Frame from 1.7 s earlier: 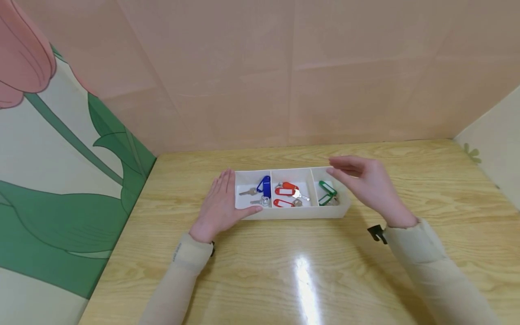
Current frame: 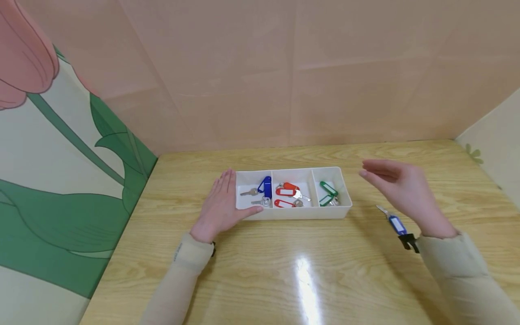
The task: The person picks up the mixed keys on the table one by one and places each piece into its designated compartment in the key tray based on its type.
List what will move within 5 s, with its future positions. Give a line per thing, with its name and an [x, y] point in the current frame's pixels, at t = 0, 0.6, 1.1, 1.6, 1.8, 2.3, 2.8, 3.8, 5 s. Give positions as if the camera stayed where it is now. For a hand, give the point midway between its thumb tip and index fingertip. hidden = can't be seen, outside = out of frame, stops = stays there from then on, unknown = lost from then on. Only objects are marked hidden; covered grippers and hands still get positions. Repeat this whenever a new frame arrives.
right hand: [372, 169] [379, 172] [391, 173] [397, 178] [398, 180] [398, 184] [399, 191] [396, 200] [400, 211]

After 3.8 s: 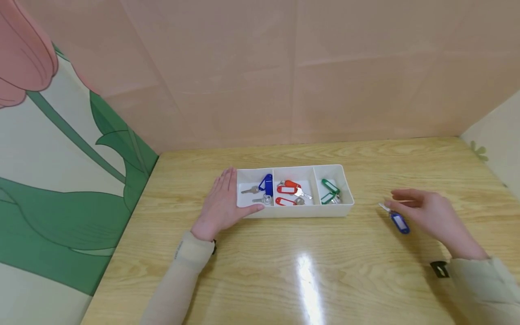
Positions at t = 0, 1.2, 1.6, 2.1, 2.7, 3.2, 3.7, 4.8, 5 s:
key with blue tag: [396, 218] [396, 218] [395, 218] [395, 217] [395, 215] [395, 210] [396, 200] [378, 179] [376, 176]
right hand: [399, 198] [403, 209] [404, 214] [406, 219] [409, 217] [409, 212] [411, 201] [394, 181] [390, 177]

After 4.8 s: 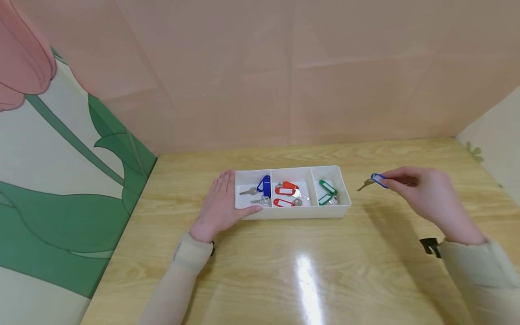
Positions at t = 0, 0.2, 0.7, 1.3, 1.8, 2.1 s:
key with blue tag: [375, 180] [373, 177] [360, 168] [341, 163] [324, 160] [309, 161]
right hand: [390, 182] [386, 178] [375, 168] [357, 163] [339, 161] [323, 161]

